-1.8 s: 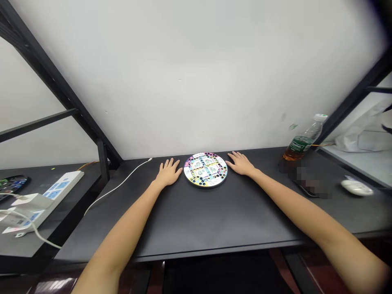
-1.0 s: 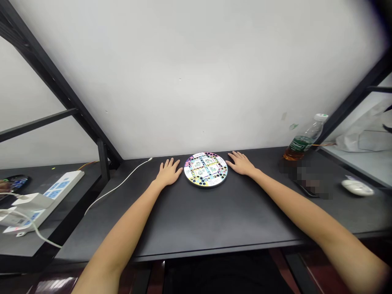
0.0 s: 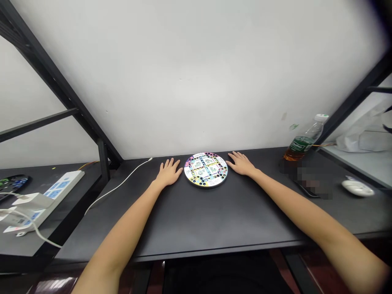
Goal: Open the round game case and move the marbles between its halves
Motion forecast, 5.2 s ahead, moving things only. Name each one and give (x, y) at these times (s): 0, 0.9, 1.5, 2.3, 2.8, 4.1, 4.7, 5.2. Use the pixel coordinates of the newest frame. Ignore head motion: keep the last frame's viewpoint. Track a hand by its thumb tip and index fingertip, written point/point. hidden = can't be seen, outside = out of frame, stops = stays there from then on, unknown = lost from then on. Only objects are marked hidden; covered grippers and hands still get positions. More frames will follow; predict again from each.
round game lid with printed ludo board: (206, 169) (206, 169) (211, 179) (232, 169) (242, 163) stops
round Chinese checkers base with star board: hidden hidden hidden (204, 182) (202, 181) (194, 175) stops
bunch of light blue marbles: hidden hidden hidden hidden hidden hidden (209, 168) (225, 155)

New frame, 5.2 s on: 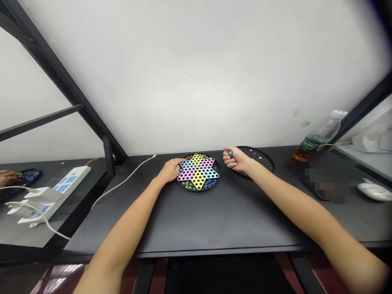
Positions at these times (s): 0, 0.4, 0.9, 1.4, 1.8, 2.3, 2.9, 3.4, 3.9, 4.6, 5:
bunch of light blue marbles: (231, 154) (238, 152) (245, 151) (251, 150) (246, 149) (240, 147) (244, 150) stops
bunch of dark blue marbles: (209, 185) (209, 185) (209, 185) (209, 185) (209, 185) (209, 185) (209, 185) (209, 185) (209, 185) (213, 175) (216, 170)
left hand: (177, 166)/(186, 161) (177, 166)/(186, 161) (177, 166)/(186, 161) (178, 165)/(187, 161) (179, 165)/(187, 161) (180, 165)/(187, 161) (180, 165)/(187, 161) (178, 167)/(187, 161) (183, 167)/(186, 167) (195, 173)/(198, 167) (195, 173)/(197, 167)
right hand: (223, 150)/(227, 155) (213, 158)/(215, 163) (213, 159)/(214, 161) (247, 142)/(249, 147) (233, 151)/(235, 149) (240, 145)/(243, 147) (241, 153)/(244, 155) (213, 180)/(215, 178) (218, 168)/(216, 164) (213, 167)/(216, 172) (213, 167)/(216, 172)

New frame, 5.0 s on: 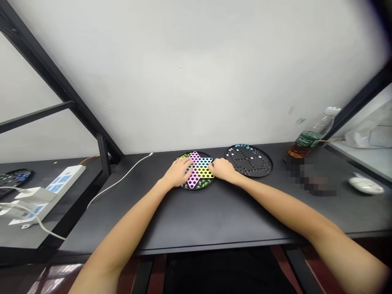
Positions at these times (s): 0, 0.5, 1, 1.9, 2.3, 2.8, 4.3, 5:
bunch of dark blue marbles: (213, 167) (225, 152) (240, 149) (262, 145) (254, 149) stops
left hand: (192, 171)/(195, 164) (192, 170)/(195, 164) (192, 170)/(194, 164) (192, 170)/(195, 165) (192, 170)/(194, 164) (192, 170)/(194, 164) (188, 163)/(182, 169) (187, 165)/(185, 166)
right hand: (210, 164)/(213, 169) (217, 149)/(223, 152) (212, 165)/(212, 163) (256, 139)/(258, 145) (250, 147)/(253, 147) (254, 146)/(255, 147) (210, 174)/(207, 169) (206, 168)/(208, 172)

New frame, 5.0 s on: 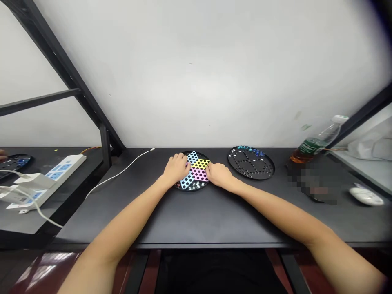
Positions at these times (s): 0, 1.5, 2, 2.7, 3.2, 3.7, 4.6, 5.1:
bunch of green marbles: hidden (207, 170) (210, 168) (214, 165) hidden hidden hidden hidden
right hand: (207, 167)/(209, 171) (206, 168)/(209, 171) (204, 169)/(210, 176) (210, 158)/(216, 167) (207, 166)/(210, 170) (206, 170)/(209, 173) (233, 195)/(227, 196) (278, 178)/(279, 180)

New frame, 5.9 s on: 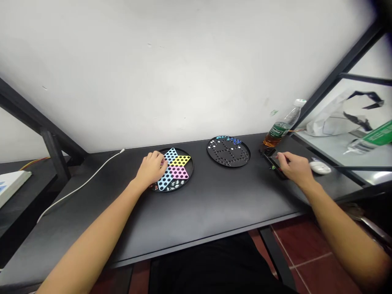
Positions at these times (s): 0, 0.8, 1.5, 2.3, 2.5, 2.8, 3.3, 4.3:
round Chinese checkers base with star board: (171, 169) (171, 170) (171, 171) (171, 170) (171, 170) (170, 170) (167, 177) (169, 178)
single green marble: (273, 167) (262, 158) hidden hidden hidden hidden hidden hidden
left hand: (165, 162)/(164, 163) (166, 162)/(164, 163) (165, 162)/(164, 164) (165, 162)/(164, 164) (164, 162)/(164, 162) (163, 162)/(165, 158) (159, 159)/(152, 166) (168, 163)/(167, 161)
right hand: (277, 155)/(276, 159) (261, 159)/(261, 158) (218, 140)/(221, 144) (213, 139)/(214, 140) (206, 149)/(207, 151) (192, 178)/(192, 178) (187, 175)/(187, 169) (184, 162)/(188, 168)

